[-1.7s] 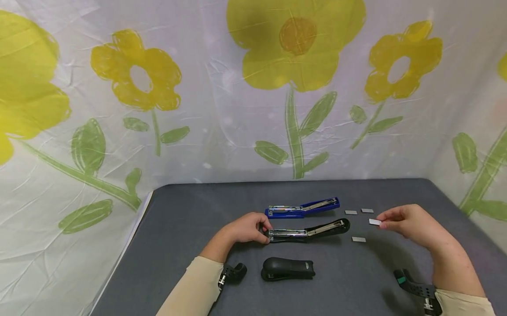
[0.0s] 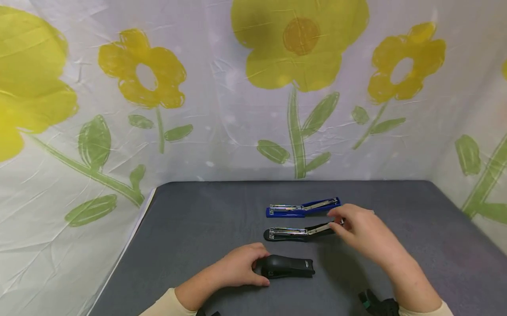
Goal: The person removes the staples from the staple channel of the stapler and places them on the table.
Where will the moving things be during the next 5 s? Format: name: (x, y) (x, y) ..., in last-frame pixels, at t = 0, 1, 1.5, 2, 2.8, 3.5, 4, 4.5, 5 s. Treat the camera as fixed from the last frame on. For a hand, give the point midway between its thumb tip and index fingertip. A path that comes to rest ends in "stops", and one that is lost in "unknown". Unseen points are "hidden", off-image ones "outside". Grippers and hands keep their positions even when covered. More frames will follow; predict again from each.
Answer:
rounded black stapler: (287, 267) (286, 267) (296, 268) (299, 268) (298, 268) (294, 269) (290, 269) stops
right hand: (322, 223) (284, 254) (315, 255) (331, 259) (309, 252) (293, 271) stops

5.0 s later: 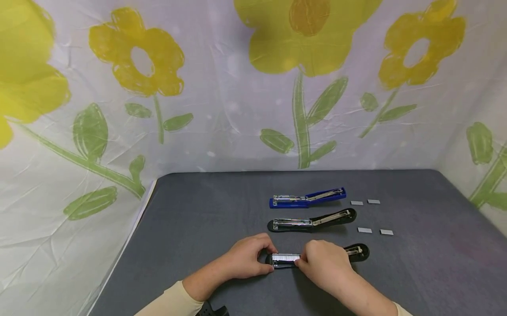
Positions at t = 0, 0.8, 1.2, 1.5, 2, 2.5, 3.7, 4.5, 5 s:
rounded black stapler: (294, 262) (293, 263) (291, 262) (303, 261) (308, 261) (312, 261) (311, 260) (310, 261) (292, 261)
silver staple strip: (292, 257) (289, 257) (289, 257) (301, 251) (326, 240) (346, 235) (372, 261) stops
right hand: (294, 264) (290, 257) (285, 257) (297, 251) (324, 244) (343, 238) (373, 261) (341, 225) (287, 255)

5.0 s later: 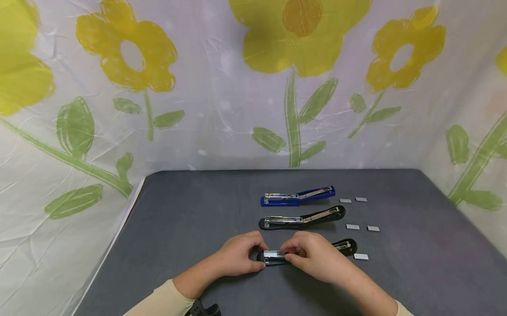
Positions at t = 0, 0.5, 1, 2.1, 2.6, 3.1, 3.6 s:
rounded black stapler: (284, 258) (332, 250) (331, 250) (331, 250) (287, 258) (302, 257) (302, 256)
silver staple strip: (270, 254) (270, 254) (269, 253) (269, 254) (280, 247) (305, 233) (337, 230)
right hand: (279, 252) (272, 258) (268, 251) (267, 251) (278, 245) (304, 232) (331, 231)

